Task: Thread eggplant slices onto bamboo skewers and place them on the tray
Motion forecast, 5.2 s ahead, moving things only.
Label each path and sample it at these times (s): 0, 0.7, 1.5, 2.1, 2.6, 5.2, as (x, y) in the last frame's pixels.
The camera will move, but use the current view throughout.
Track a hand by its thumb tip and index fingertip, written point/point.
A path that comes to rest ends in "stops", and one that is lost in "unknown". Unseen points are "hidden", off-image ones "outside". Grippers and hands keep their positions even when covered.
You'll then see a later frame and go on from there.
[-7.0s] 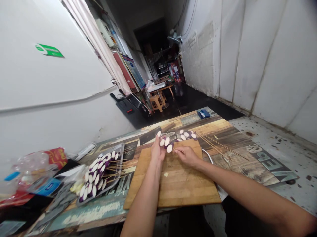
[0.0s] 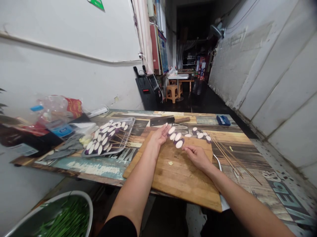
left hand: (166, 125)/(166, 125) (167, 125)/(167, 124) (168, 125)/(167, 124) (169, 126)/(170, 126) (172, 128)/(172, 127) (176, 131)/(175, 129)
right hand: (185, 148)/(181, 150) (185, 148)/(180, 149) (186, 148)/(181, 150) (186, 149)/(182, 151) (186, 148)/(181, 149) (232, 153)/(231, 152)

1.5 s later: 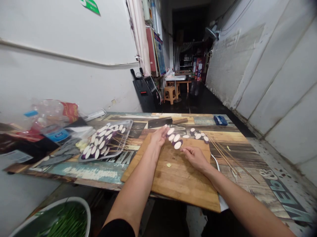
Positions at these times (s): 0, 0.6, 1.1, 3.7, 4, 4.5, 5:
bamboo skewer: hidden hidden hidden (223, 150) (222, 147) (179, 142) (179, 143)
left hand: (166, 127)/(165, 126) (167, 128)/(167, 127) (170, 129)/(170, 129) (174, 133)/(173, 131) (173, 135)/(174, 131) (170, 131)/(170, 129) (169, 130)/(169, 129)
right hand: (184, 149)/(179, 152) (184, 150)/(180, 152) (184, 149)/(179, 150) (229, 153)/(228, 152) (227, 150)/(229, 148) (183, 147)/(178, 143) (183, 150)/(177, 146)

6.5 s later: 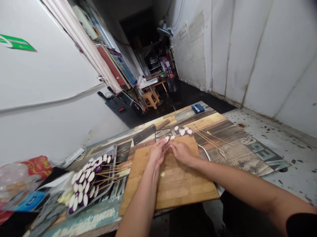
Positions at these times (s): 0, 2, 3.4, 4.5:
bamboo skewer: (165, 142) (165, 146) (165, 146) (197, 111)
oval eggplant slice: (167, 140) (166, 147) (166, 147) (196, 111)
oval eggplant slice: (173, 137) (153, 137) (157, 136) (197, 107)
left hand: (165, 139)/(165, 138) (151, 137)/(152, 136) (154, 137)/(155, 136) (172, 134)/(170, 134)
right hand: (172, 146)/(170, 148) (171, 149)/(168, 153) (171, 149)/(167, 153) (198, 120)/(191, 118)

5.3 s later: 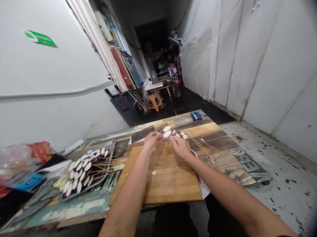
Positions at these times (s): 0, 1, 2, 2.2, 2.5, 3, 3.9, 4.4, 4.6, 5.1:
bamboo skewer: (168, 134) (159, 147) (160, 145) (162, 143) (164, 136) (165, 135) (164, 138) (193, 120) (188, 122) (167, 135)
oval eggplant slice: (167, 134) (159, 148) (161, 147) (162, 145) (165, 138) (167, 140) (165, 143) (191, 122) (187, 124) (168, 138)
oval eggplant slice: (167, 128) (157, 144) (159, 142) (161, 140) (164, 133) (165, 130) (165, 137) (194, 118) (189, 120) (167, 133)
oval eggplant slice: (160, 136) (151, 136) (154, 137) (157, 138) (160, 132) (161, 127) (162, 133) (193, 114) (188, 116) (164, 130)
small eggplant slice: (173, 132) (173, 132) (173, 132) (173, 132) (173, 132) (173, 132) (173, 132) (173, 132) (173, 132) (158, 129)
left hand: (163, 134)/(159, 133) (150, 137)/(150, 137) (154, 138)/(154, 137) (157, 138)/(157, 137) (156, 134)/(159, 134) (168, 137)/(168, 136) (159, 128)/(160, 129) (171, 130)/(168, 129) (174, 131)/(171, 131) (161, 131)/(160, 128)
right hand: (172, 139)/(168, 140) (165, 152)/(162, 156) (165, 151)/(163, 155) (167, 149)/(163, 151) (169, 143)/(166, 146) (170, 145)/(168, 149) (169, 146)/(166, 150) (192, 127)/(186, 126) (189, 129)/(183, 129) (171, 141)/(170, 147)

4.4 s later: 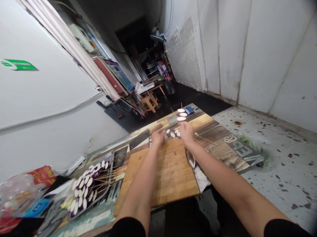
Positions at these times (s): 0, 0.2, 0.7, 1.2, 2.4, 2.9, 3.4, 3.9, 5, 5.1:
bamboo skewer: (182, 117) (178, 119) (159, 137) (155, 145) (153, 150) stops
oval eggplant slice: (181, 118) (177, 122) (160, 140) (157, 148) (156, 153) stops
oval eggplant slice: (183, 115) (179, 117) (159, 135) (155, 143) (153, 148) stops
oval eggplant slice: (181, 111) (177, 113) (155, 132) (150, 143) (148, 148) stops
small eggplant slice: (168, 132) (167, 131) (151, 131) (148, 141) (145, 140) (145, 140) (143, 140) (143, 139) (146, 139) (147, 139)
left hand: (164, 130)/(162, 130) (168, 130)/(165, 131) (154, 134)/(153, 130) (148, 141)/(147, 139) (143, 142)/(142, 141) (142, 142)/(142, 141) (142, 140)/(139, 137) (142, 140)/(143, 140) (145, 141)/(145, 140) (145, 140)/(146, 140)
right hand: (182, 123)/(177, 124) (180, 126)/(175, 127) (164, 142)/(164, 148) (160, 150)/(160, 155) (160, 155)/(160, 160) (160, 155)/(160, 160) (160, 155)/(160, 160) (160, 154)/(160, 160) (160, 154)/(164, 158) (160, 154)/(164, 159)

